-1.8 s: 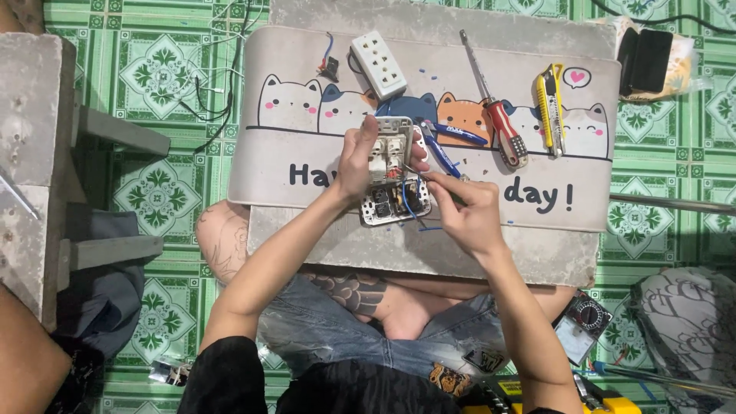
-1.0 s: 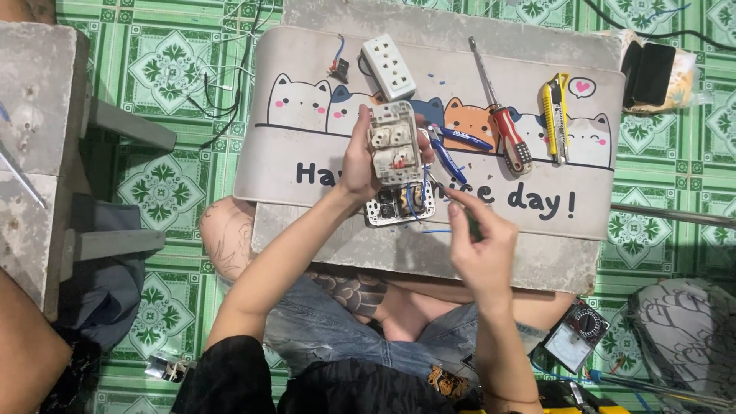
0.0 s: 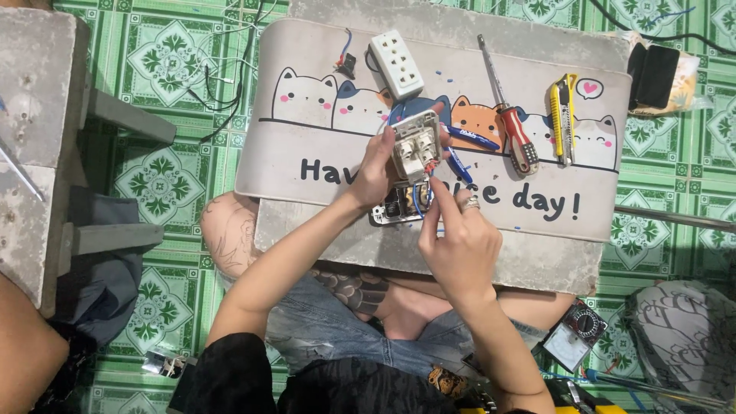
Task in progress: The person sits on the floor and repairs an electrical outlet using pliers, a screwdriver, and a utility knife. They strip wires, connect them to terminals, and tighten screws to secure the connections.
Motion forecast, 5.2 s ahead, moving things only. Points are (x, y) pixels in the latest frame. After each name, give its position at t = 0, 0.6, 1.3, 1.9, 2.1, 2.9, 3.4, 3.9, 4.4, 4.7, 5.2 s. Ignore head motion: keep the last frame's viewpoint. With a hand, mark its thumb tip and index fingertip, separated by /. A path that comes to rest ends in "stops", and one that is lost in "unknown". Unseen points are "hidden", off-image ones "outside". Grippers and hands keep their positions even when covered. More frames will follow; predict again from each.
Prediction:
white wall outlet module: (416, 146) (406, 150) (391, 141) (385, 138) (388, 138) (388, 141) (381, 136) (383, 139) (388, 142) stops
small green-handled screwdriver: (437, 198) (418, 193) (410, 185) (404, 183) (407, 183) (420, 195) (447, 222) (427, 206) (419, 198) (414, 192) (412, 187)
left hand: (388, 125)/(439, 106) (385, 131)/(434, 120) (347, 121)/(411, 118) (340, 109)/(396, 105) (341, 109)/(402, 100) (339, 117)/(405, 101) (333, 112)/(397, 95) (337, 114)/(403, 99) (341, 119)/(407, 102) (359, 137)/(417, 116) (362, 132)/(413, 116)
right hand: (443, 201)/(432, 182) (423, 201)/(422, 186) (418, 198)/(413, 178) (412, 191)/(408, 173) (416, 194)/(414, 175) (424, 202)/(421, 181) (436, 215)/(432, 200) (424, 196)/(420, 180) (418, 194)/(416, 182) (412, 192)/(415, 184) (410, 185)/(408, 178)

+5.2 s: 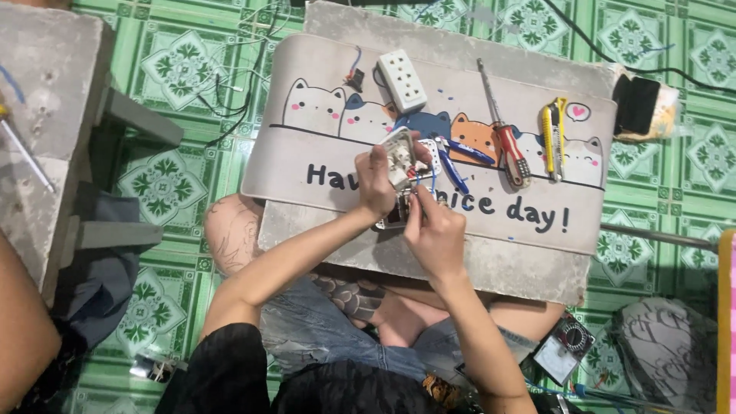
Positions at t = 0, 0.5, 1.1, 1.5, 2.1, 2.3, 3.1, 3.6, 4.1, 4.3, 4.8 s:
white wall outlet module: (398, 160) (389, 150) (384, 151) (383, 152) (380, 149) (374, 147) (376, 148) (381, 156) (381, 155) (380, 152) (385, 163)
small green-handled screwdriver: (416, 198) (411, 189) (408, 186) (410, 186) (404, 183) (400, 182) (405, 186) (406, 188) (411, 191) (411, 191) (415, 205)
left hand: (372, 145)/(418, 134) (347, 137)/(400, 126) (336, 127)/(390, 122) (338, 133)/(395, 124) (332, 132)/(391, 121) (328, 129)/(384, 118) (328, 127)/(379, 117) (333, 145)/(393, 129) (329, 129)/(382, 121) (331, 124)/(380, 120) (340, 146)/(406, 137)

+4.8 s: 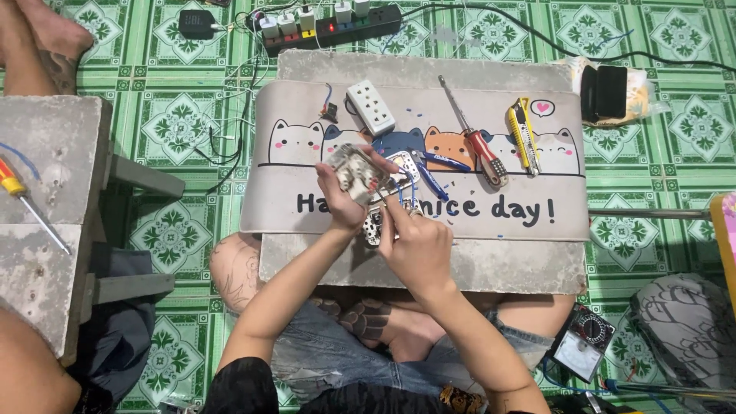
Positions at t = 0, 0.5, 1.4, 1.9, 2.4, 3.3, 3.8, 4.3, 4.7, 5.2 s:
white wall outlet module: (355, 175) (361, 167) (350, 169) (352, 168) (353, 175) (361, 170) (374, 175) (374, 178) (376, 183) (381, 189)
small green-handled screwdriver: (386, 207) (388, 199) (378, 200) (379, 201) (389, 214) (440, 234) (425, 218) (418, 215) (424, 215) (428, 217)
left hand: (312, 166)/(371, 149) (321, 154)/(378, 151) (306, 152)/(353, 142) (309, 150)/(354, 144) (309, 172)/(370, 152) (320, 151)/(373, 144) (341, 154)/(382, 141) (337, 161)/(386, 150) (343, 172)/(390, 155) (350, 172)/(402, 162)
right hand: (384, 208)/(387, 201) (394, 202)/(390, 197) (381, 204)/(379, 195) (381, 204)/(378, 194) (388, 211)/(388, 203) (428, 227)/(425, 214) (421, 212)/(413, 198) (413, 211)/(405, 198) (420, 212)/(414, 198) (424, 212)/(414, 202)

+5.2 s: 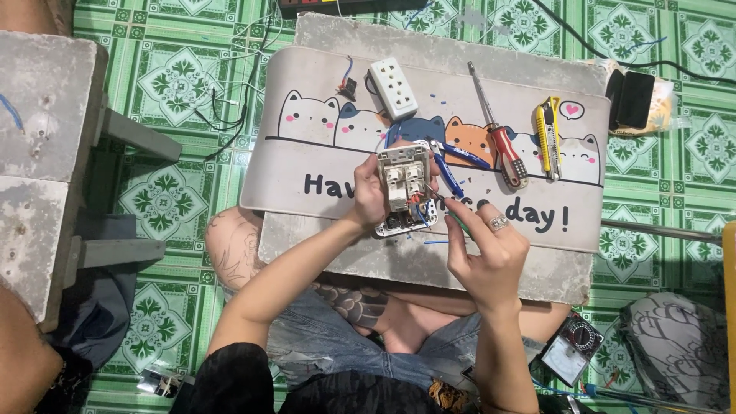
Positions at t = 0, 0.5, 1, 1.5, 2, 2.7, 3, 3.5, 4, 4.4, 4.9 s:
white wall outlet module: (405, 178) (399, 179) (406, 192) (406, 187) (404, 173) (432, 156) (431, 153) (429, 173) (426, 189) (396, 192) (400, 159)
small green-handled screwdriver: (457, 217) (459, 235) (437, 238) (435, 233) (451, 219) (457, 202) (465, 205) (471, 217) (470, 237) (407, 233) (398, 201)
left hand: (374, 156)/(431, 152) (364, 161)/(431, 155) (374, 184)/(436, 166) (375, 178)/(438, 159) (373, 156)/(433, 143) (412, 165)/(436, 143) (424, 190)/(437, 125) (438, 189)/(455, 143) (410, 195)/(445, 178) (350, 169)/(418, 160) (371, 136)/(426, 137)
right hand: (453, 211)/(444, 199) (448, 223)/(444, 208) (427, 227)/(422, 216) (425, 225)/(420, 212) (443, 210)/(437, 200) (452, 200)/(450, 190) (458, 196)/(454, 187) (453, 207)/(443, 204) (454, 225)/(438, 224) (409, 230)/(406, 224) (418, 200)/(410, 196)

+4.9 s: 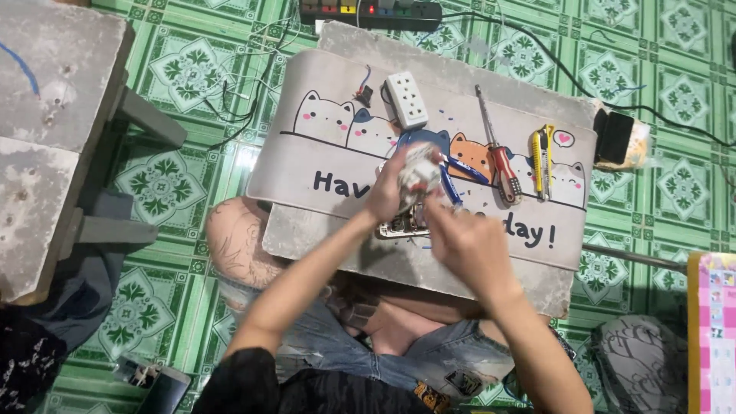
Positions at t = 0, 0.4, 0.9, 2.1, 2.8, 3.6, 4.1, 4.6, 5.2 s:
white wall outlet module: (420, 173) (407, 148) (391, 137) (397, 140) (413, 145) (422, 154) (414, 147) (410, 145) (425, 155)
small green-handled screwdriver: (418, 211) (412, 187) (401, 179) (416, 187) (430, 189) (439, 190) (413, 189) (408, 191) (441, 191)
left hand: (397, 148)/(444, 155) (387, 118)/(435, 118) (358, 113)/(406, 112) (365, 108)/(416, 96) (396, 116)/(438, 107) (411, 127)/(452, 119) (392, 117)/(437, 114) (382, 115)/(427, 116) (413, 127)/(453, 125)
right hand: (435, 211)/(429, 207) (411, 182)/(408, 175) (395, 179)/(392, 167) (413, 184)/(411, 178) (421, 183)/(424, 176) (429, 186)/(423, 176) (415, 188)/(412, 177) (411, 190)/(410, 178) (429, 187)/(425, 179)

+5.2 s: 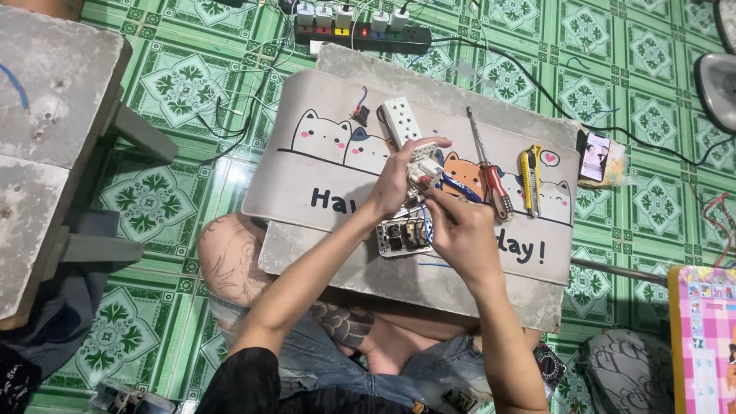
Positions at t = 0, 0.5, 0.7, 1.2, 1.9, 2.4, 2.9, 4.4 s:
white wall outlet module: (424, 168) (410, 161) (406, 159) (412, 161) (437, 184) (435, 172) (409, 163) (438, 180)
small green-handled screwdriver: (442, 204) (413, 203) (415, 213) (431, 211) (452, 218) (433, 215) (421, 212) (448, 219)
left hand: (413, 141)/(451, 140) (383, 134)/(426, 135) (374, 131)/(418, 132) (392, 132)/(425, 133) (434, 164)/(454, 153) (421, 141)/(449, 139) (382, 135)/(415, 134) (429, 159)/(447, 149)
right hand: (429, 200)/(426, 192) (414, 202)/(414, 192) (408, 200)/(417, 189) (416, 211)/(420, 208) (444, 210)/(448, 212) (427, 210)/(429, 221) (411, 203)/(414, 214) (439, 215)/(448, 212)

